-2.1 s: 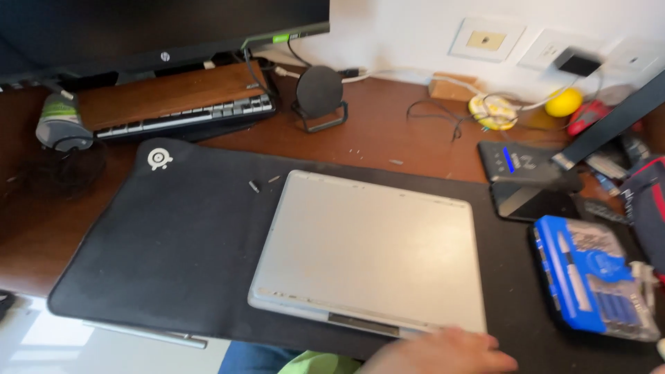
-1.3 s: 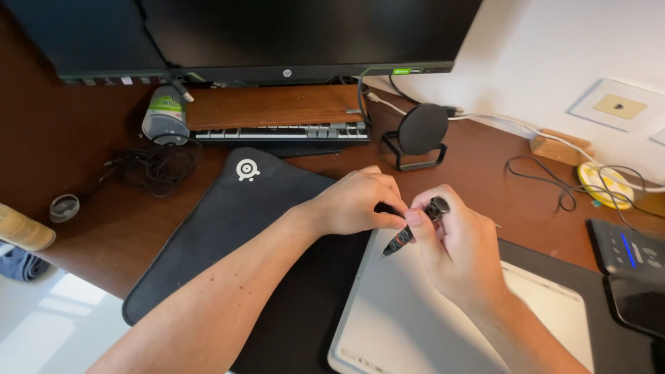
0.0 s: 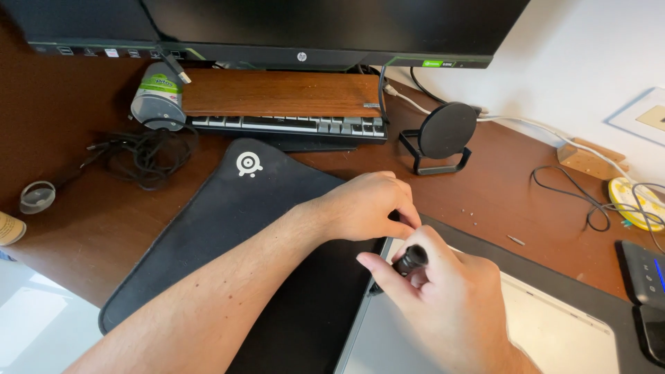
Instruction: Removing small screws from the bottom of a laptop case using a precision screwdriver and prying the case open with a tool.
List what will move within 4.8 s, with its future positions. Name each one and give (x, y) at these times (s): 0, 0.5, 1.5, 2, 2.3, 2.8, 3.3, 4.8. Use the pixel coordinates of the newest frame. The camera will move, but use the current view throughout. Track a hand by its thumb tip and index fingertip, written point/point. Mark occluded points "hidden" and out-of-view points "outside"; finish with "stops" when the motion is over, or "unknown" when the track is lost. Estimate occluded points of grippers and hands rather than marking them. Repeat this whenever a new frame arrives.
black precision screwdriver with red ring: (400, 268) (398, 274) (392, 288) (397, 302) hidden hidden hidden hidden
left hand: (413, 233)/(408, 247) (418, 236)/(419, 244) (367, 244)/(382, 242) (363, 318)/(369, 294) (391, 302)/(390, 299) (394, 296)/(392, 311) (392, 296)/(404, 289) (385, 316)/(394, 299)
right hand: (370, 259)/(404, 262) (370, 270)/(408, 276) (393, 277)/(394, 276) (388, 272)/(410, 275) (375, 284)/(410, 283) (396, 287)/(388, 269) (406, 268)/(408, 262) (395, 281)/(390, 267)

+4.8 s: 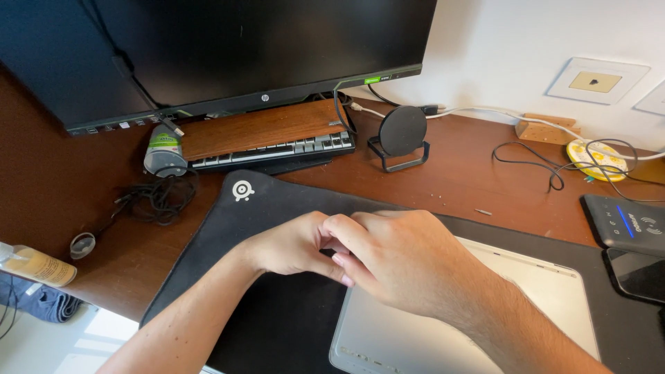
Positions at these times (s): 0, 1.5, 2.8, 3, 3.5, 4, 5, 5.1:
black precision screwdriver with red ring: hidden (613, 206) outside outside (654, 338) (645, 335) stops
left hand: (351, 283)/(358, 270) (452, 210)/(447, 206) outside/(544, 370) outside/(542, 371) outside/(544, 369) outside/(546, 369) stops
right hand: (349, 251)/(344, 241) (659, 199)/(642, 188) outside outside outside/(660, 323) outside/(646, 316) outside/(645, 319) outside/(644, 319)

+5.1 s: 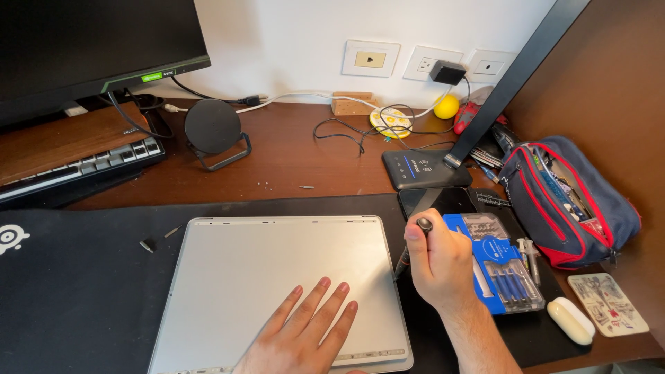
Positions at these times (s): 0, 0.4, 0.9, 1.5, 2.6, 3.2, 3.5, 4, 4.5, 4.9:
black precision screwdriver with red ring: (408, 252) (411, 253) (410, 262) (409, 272) (413, 271) stops
left hand: (368, 373)/(354, 305) (374, 354)/(348, 307) (401, 268)/(414, 262) (420, 272)/(426, 246) (413, 263)/(423, 256) stops
right hand: (415, 226)/(409, 237) (398, 248)/(413, 243) (406, 243)/(417, 252) (419, 254)/(429, 259) (417, 243)/(417, 244) stops

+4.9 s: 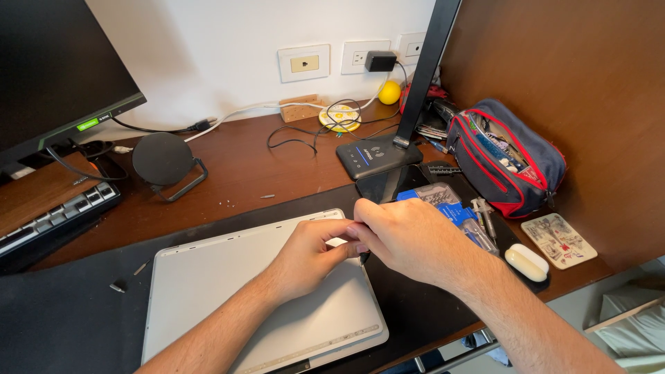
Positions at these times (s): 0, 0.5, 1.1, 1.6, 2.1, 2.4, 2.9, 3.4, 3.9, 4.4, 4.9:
black precision screwdriver with red ring: (365, 256) (365, 256) hidden hidden hidden hidden hidden hidden hidden (352, 251) (354, 245)
left hand: (365, 247)/(373, 241) (365, 247)/(373, 242) (372, 247)/(367, 237) (369, 255)/(373, 248) (367, 259)/(370, 251) (376, 264)/(375, 245) (375, 262)/(371, 245) (370, 258)/(366, 242) (375, 262)/(372, 242) stops

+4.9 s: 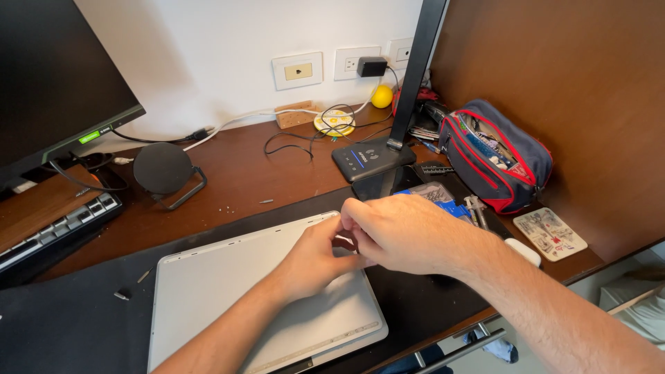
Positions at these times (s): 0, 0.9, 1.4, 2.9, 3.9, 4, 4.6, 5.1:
black precision screwdriver with red ring: (351, 242) (366, 226) (341, 207) (174, 138) (408, 294) (410, 308) (401, 296) (395, 301)
left hand: (372, 261)/(371, 240) (372, 249)/(375, 237) (349, 225)/(354, 212) (187, 144)/(191, 132) (323, 329)/(322, 298) (325, 355)/(312, 313) outside/(284, 344) (294, 373)/(283, 344)
right hand: (361, 230)/(360, 229) (366, 228)/(365, 212) (365, 269)/(364, 270) (231, 201)/(230, 198) (407, 284)/(397, 295) (409, 297)/(400, 308) (404, 286)/(397, 294) (397, 291)/(391, 298)

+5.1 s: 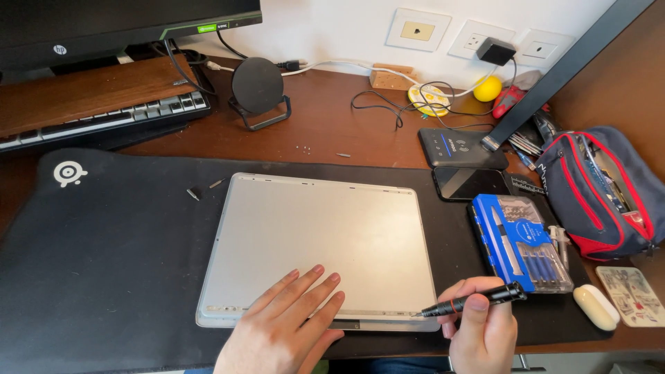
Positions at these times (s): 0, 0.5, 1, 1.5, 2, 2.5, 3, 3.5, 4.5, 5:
black precision screwdriver with red ring: (469, 302) (466, 302) (437, 297) (414, 298) hidden hidden hidden hidden (431, 293) hidden
left hand: (341, 330)/(341, 299) (341, 331)/(341, 299) (406, 319)/(416, 309) (437, 319)/(424, 313) (436, 315)/(444, 315) (428, 308)/(447, 310) (432, 310)/(444, 313) (429, 313)/(424, 316) (452, 333)/(443, 311) (441, 320)/(439, 314)
right hand: (480, 293)/(460, 297) (470, 292)/(453, 296) (419, 295)/(448, 277) (422, 287)/(465, 304) (429, 305)/(440, 300) (427, 291)/(450, 292) (428, 291)/(450, 293) (420, 308)/(441, 303) (431, 294)/(449, 293) (415, 294)/(447, 287)

